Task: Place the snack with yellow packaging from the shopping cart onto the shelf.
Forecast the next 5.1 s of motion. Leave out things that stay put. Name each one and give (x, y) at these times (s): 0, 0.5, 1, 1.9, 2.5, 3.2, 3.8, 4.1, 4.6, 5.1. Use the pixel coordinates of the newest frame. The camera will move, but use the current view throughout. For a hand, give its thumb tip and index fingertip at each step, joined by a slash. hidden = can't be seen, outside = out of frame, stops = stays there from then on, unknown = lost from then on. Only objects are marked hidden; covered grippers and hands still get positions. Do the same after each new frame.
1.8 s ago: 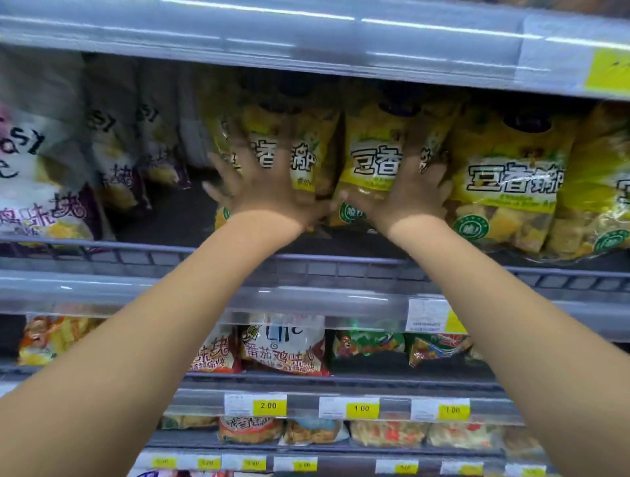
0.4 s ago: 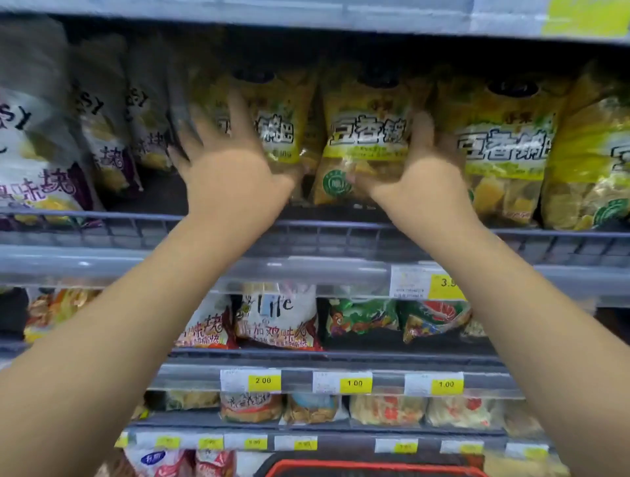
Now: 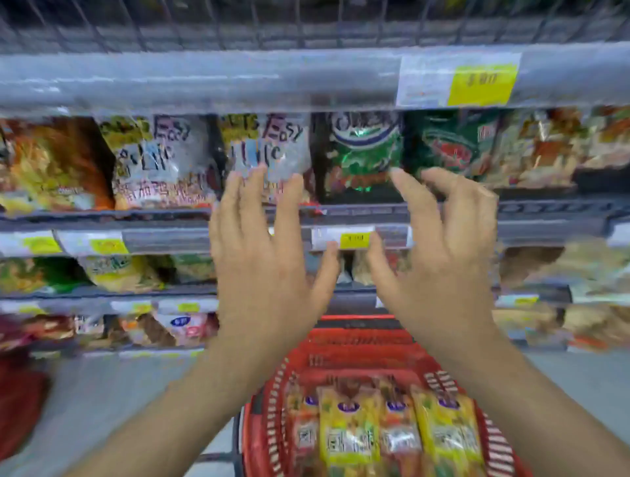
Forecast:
yellow snack bag: (349, 435) (349, 435) (349, 435) (344, 395) (255, 150) outside outside outside outside outside
yellow snack bag: (449, 433) (449, 433) (449, 433) (446, 376) outside outside outside outside outside outside
left hand: (328, 237)/(288, 180) (354, 420)/(323, 376) (377, 442)/(345, 385) (370, 419)/(346, 349) (311, 123)/outside outside outside outside outside (264, 227)/(202, 174)
right hand: (383, 223)/(402, 173) (409, 427)/(424, 382) (440, 453)/(464, 408) (434, 401)/(462, 338) unknown

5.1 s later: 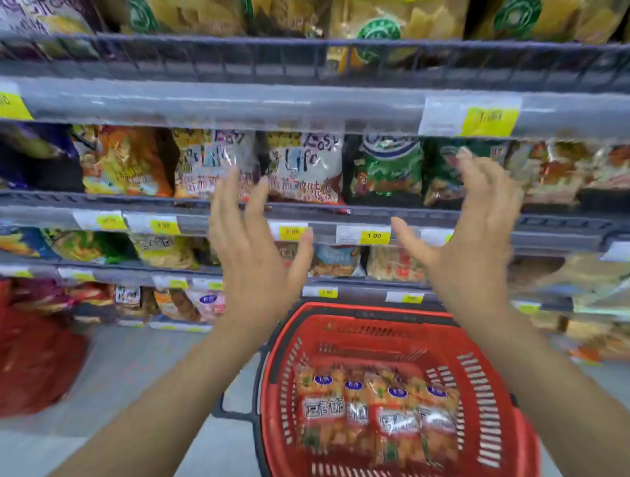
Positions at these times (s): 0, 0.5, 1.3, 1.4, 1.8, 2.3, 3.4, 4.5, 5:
orange snack bag: (321, 408) (321, 408) (327, 405) (334, 406) (339, 393) (337, 289) hidden outside outside
orange snack bag: (396, 421) (396, 421) (395, 419) (397, 418) (428, 394) outside hidden outside outside
left hand: (307, 222)/(264, 179) (348, 404)/(324, 368) (341, 421)/(326, 375) (344, 422)/(333, 374) (350, 421)/(340, 343) (401, 352)/(340, 145) unknown
right hand: (401, 212)/(459, 154) (396, 418)/(421, 378) (388, 431)/(410, 392) (390, 428)/(413, 389) (413, 400)/(441, 341) (561, 296)/outside unknown

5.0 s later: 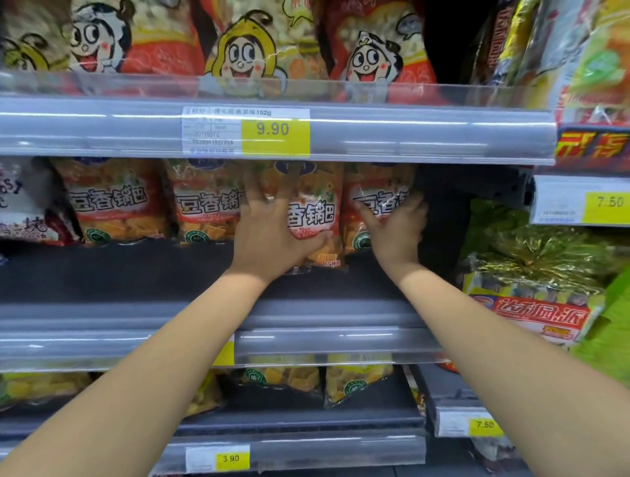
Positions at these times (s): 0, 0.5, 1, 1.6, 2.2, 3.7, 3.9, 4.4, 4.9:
orange snack bag: hidden hidden hidden hidden outside outside outside outside (149, 240)
left hand: (330, 233)/(294, 163) (323, 236)/(284, 185) outside/(151, 406) outside outside outside outside outside (38, 256)/outside
right hand: (355, 201)/(413, 194) (347, 231)/(410, 202) outside/(243, 405) outside outside outside outside outside/(53, 362) (93, 235)/(194, 170)

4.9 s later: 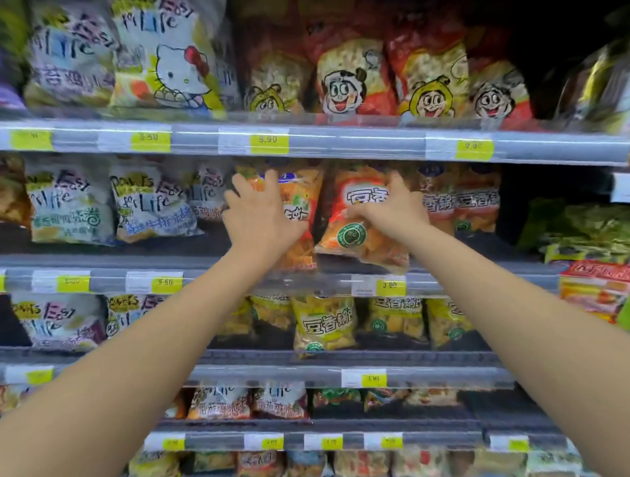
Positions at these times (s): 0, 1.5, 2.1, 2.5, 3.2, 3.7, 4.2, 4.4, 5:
orange snack bag: (285, 214) (277, 197) (278, 208) stops
orange snack bag: (364, 211) (350, 201) stops
left hand: (307, 218)/(266, 176) (307, 216)/(276, 187) (307, 462)/(288, 414) outside outside outside outside outside outside
right hand: (346, 206)/(390, 169) (343, 222)/(373, 179) (337, 476)/(349, 421) outside outside outside outside outside outside

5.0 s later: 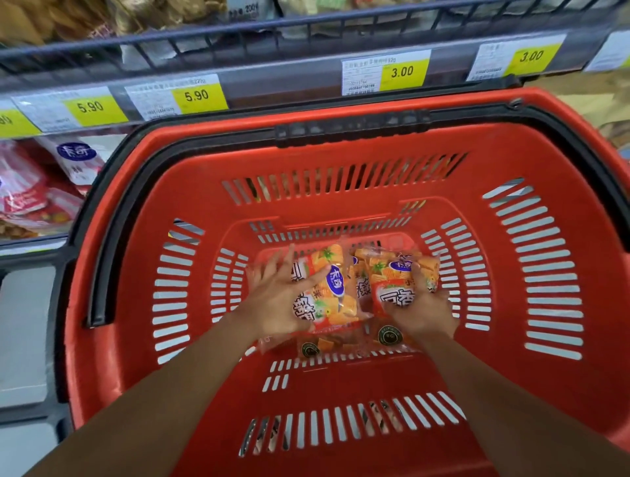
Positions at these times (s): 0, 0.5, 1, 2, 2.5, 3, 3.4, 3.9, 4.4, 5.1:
orange snack bag: (398, 297) (422, 290) hidden hidden hidden hidden hidden hidden hidden hidden
left hand: (316, 323)/(329, 262) (328, 295)/(298, 224) unknown
right hand: (382, 297)/(417, 262) (394, 293)/(435, 235) unknown

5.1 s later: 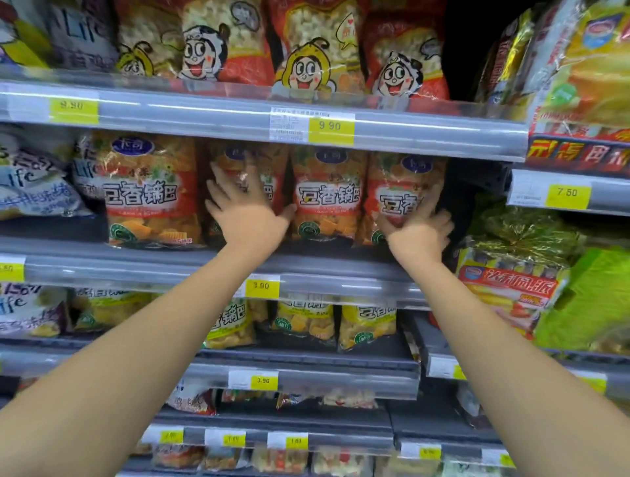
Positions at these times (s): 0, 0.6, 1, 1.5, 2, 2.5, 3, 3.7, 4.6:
orange snack bag: (248, 192) hidden hidden hidden hidden hidden hidden (145, 224) hidden
orange snack bag: (402, 200) hidden hidden hidden hidden hidden hidden (339, 234) hidden
orange snack bag: hidden outside outside outside outside outside outside (68, 467) (245, 204)
orange snack bag: hidden outside outside outside outside outside outside (290, 420) (407, 218)
left hand: (295, 205)/(244, 156) (265, 446)/(247, 401) outside outside outside outside outside (146, 436)/(143, 341) (267, 199)/(248, 149)
right hand: (378, 212)/(440, 187) (302, 447)/(318, 406) outside outside outside outside outside (283, 412)/(312, 345) (389, 209)/(441, 167)

